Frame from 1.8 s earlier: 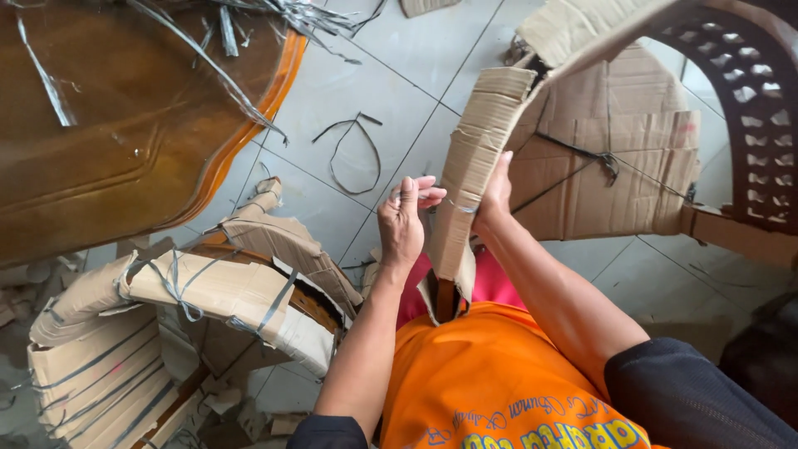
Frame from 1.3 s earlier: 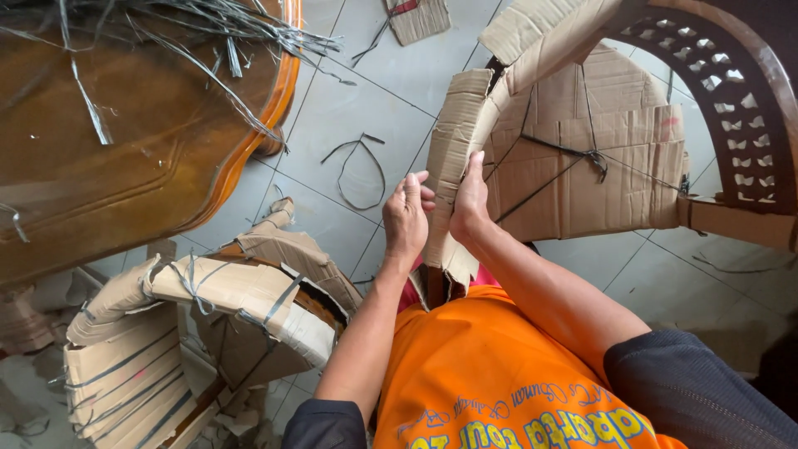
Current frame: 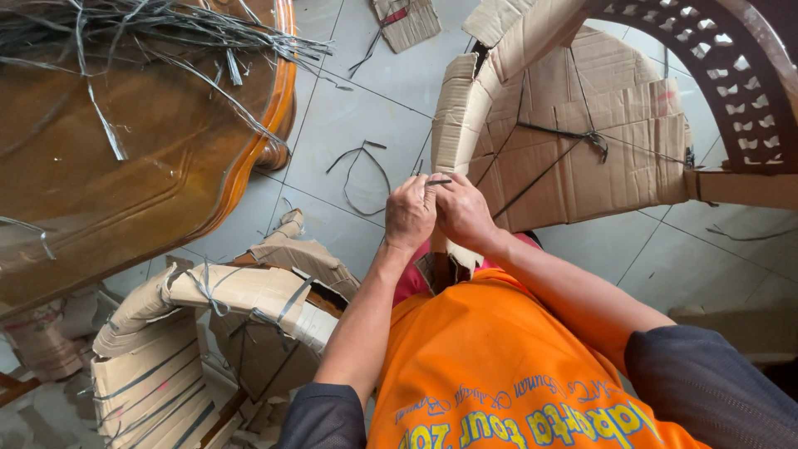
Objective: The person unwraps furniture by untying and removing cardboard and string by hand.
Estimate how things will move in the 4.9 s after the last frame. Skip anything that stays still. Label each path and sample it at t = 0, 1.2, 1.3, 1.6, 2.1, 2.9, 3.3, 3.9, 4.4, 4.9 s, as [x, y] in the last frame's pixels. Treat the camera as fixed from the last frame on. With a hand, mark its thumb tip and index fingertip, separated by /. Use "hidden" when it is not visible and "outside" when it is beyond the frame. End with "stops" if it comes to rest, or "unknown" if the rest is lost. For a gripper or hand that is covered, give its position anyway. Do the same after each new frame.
short grey plastic string: [438, 183] [456, 177] [461, 165] [473, 166] [459, 157] [453, 168] [446, 175] stops
left hand: [436, 177]/[429, 191] [455, 179]/[457, 180] [455, 172]/[456, 173] [461, 178]/[464, 173] [464, 184]/[458, 188] [454, 170]/[452, 188] [440, 162]/[445, 178] [422, 157]/[418, 156] [442, 188]/[437, 184] [437, 175]/[438, 184]
right hand: [426, 197]/[423, 196] [471, 156]/[461, 188] [504, 146]/[474, 162] [484, 159]/[474, 200] [439, 144]/[440, 169] [456, 186]/[459, 157] [451, 183]/[452, 180] [448, 183]/[448, 184] [445, 179]/[442, 178] [447, 174]/[446, 172]

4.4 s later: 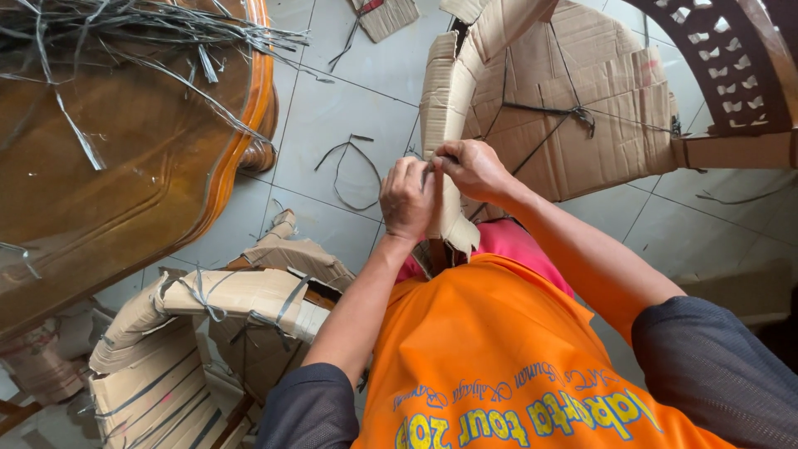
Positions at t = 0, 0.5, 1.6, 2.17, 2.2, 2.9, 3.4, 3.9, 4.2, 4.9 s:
short grey plastic string: [433, 160] [433, 156] [439, 160] [439, 157] [440, 158] [443, 158] [449, 158] [449, 154] stops
left hand: [433, 172]/[426, 169] [426, 158]/[428, 167] [404, 164]/[409, 167] [371, 129]/[381, 130] [370, 136]/[376, 137] [434, 144]/[434, 159] [449, 146]/[449, 149] [438, 150]/[442, 154] [443, 151]/[436, 158] [437, 146]/[430, 159]
right hand: [435, 162]/[432, 162] [437, 157]/[435, 155] [463, 154]/[460, 153] [459, 183]/[437, 164] [459, 183]/[437, 164] [456, 183]/[438, 162] [470, 175]/[467, 170] [453, 126]/[447, 137] [446, 118]/[440, 130] [442, 134]/[440, 119]

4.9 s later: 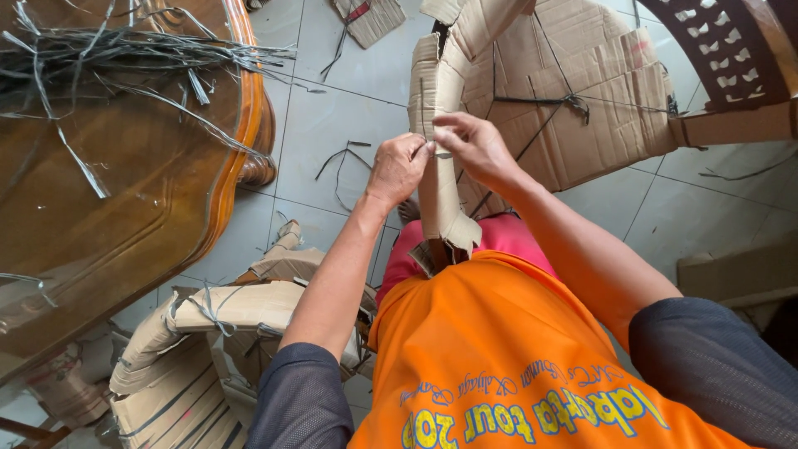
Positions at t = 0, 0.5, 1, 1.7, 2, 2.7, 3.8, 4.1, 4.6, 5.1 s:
short grey plastic string: [439, 151] [431, 154] [422, 156] [418, 162] [420, 159] [421, 160] [435, 159] stops
left hand: [431, 145]/[425, 159] [422, 143]/[426, 158] [417, 144]/[419, 159] [406, 165]/[397, 132] [410, 166]/[411, 159] [419, 174]/[414, 168] [403, 160]/[407, 163] [399, 157]/[403, 159] [401, 162]/[400, 166] [423, 166]/[421, 172]
right hand: [434, 133]/[432, 118] [444, 152]/[441, 150] [423, 163]/[421, 151] [425, 166]/[426, 166] [425, 161]/[427, 161] [421, 161]/[426, 162] [455, 155]/[460, 158] stops

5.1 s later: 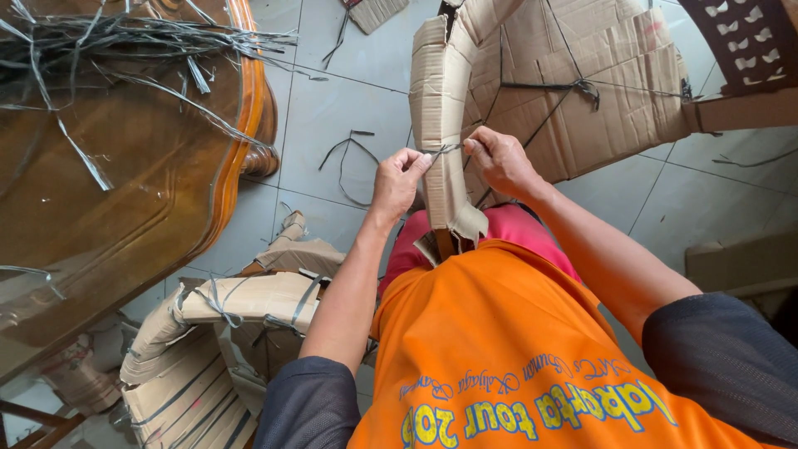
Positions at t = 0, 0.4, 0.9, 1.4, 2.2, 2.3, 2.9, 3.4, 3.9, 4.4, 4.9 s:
long grey plastic string: hidden outside outside outside outside outside outside outside [14, 132] [277, 112] [405, 89]
left hand: [430, 154]/[428, 160] [418, 150]/[418, 148] [415, 162]/[419, 166] [204, 187]/[203, 183] [72, 165]/[79, 165] [62, 156]/[21, 139] outside outside outside [190, 109]/[189, 115] [285, 104]/[283, 114]
right hand: [465, 142]/[467, 150] [464, 159]/[455, 146] [471, 139]/[461, 126] [434, 108]/[441, 71] [421, 110]/[430, 89] [415, 111]/[428, 85] [412, 117]/[429, 70] [419, 120]/[437, 69] [326, 138]/[325, 57] [386, 89]/[390, 112] [537, 63]/[540, 77]

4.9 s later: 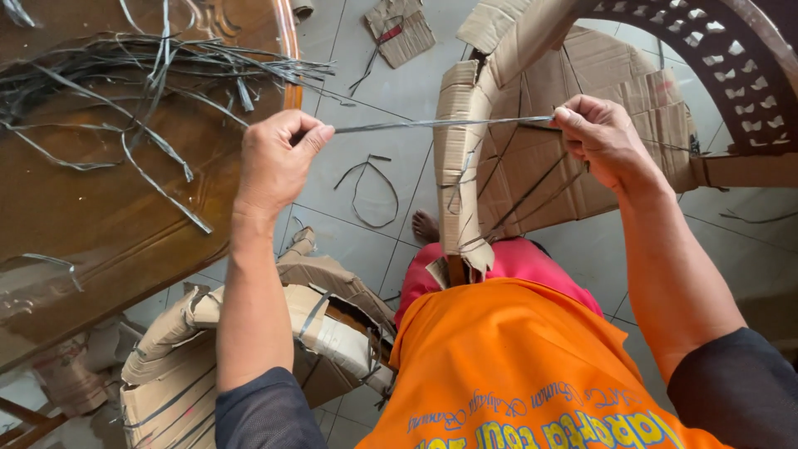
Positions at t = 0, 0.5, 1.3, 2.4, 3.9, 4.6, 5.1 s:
long grey plastic string: [439, 123] [515, 138] [476, 134] [483, 138] [522, 182] [507, 183] [507, 176]
left hand: [331, 127]/[328, 136] [430, 151]/[423, 158] [448, 143]/[438, 156] [479, 156]/[447, 150] [521, 205]/[488, 193] [500, 200]/[466, 206] [490, 180]/[467, 180]
right hand: [557, 111]/[558, 124] [603, 126]/[605, 127] [501, 138]/[504, 144] [479, 246]/[480, 260] [549, 289]/[533, 293] [528, 287]/[540, 287] [538, 164]/[541, 178]

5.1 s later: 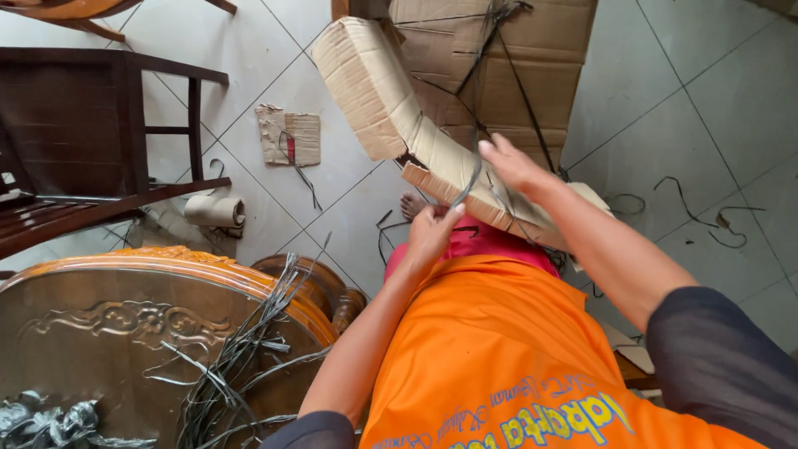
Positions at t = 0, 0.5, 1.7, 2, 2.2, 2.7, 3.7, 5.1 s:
long grey plastic string: [471, 182] [458, 187] [472, 207] [474, 205] [469, 205] [431, 198] [391, 208] [448, 171]
left hand: [464, 206]/[451, 214] [407, 212]/[412, 220] [422, 171]/[432, 177] [420, 153]/[433, 161] [416, 158]/[423, 158] [376, 193]/[387, 200] [402, 205]/[416, 230] [447, 200]/[442, 175]
right hand: [480, 145]/[494, 136] [426, 112]/[435, 133] [399, 125]/[411, 136] [422, 125]/[431, 132] [401, 130]/[410, 135] [412, 130]/[414, 131] [411, 213]/[383, 180] [442, 173]/[462, 212]

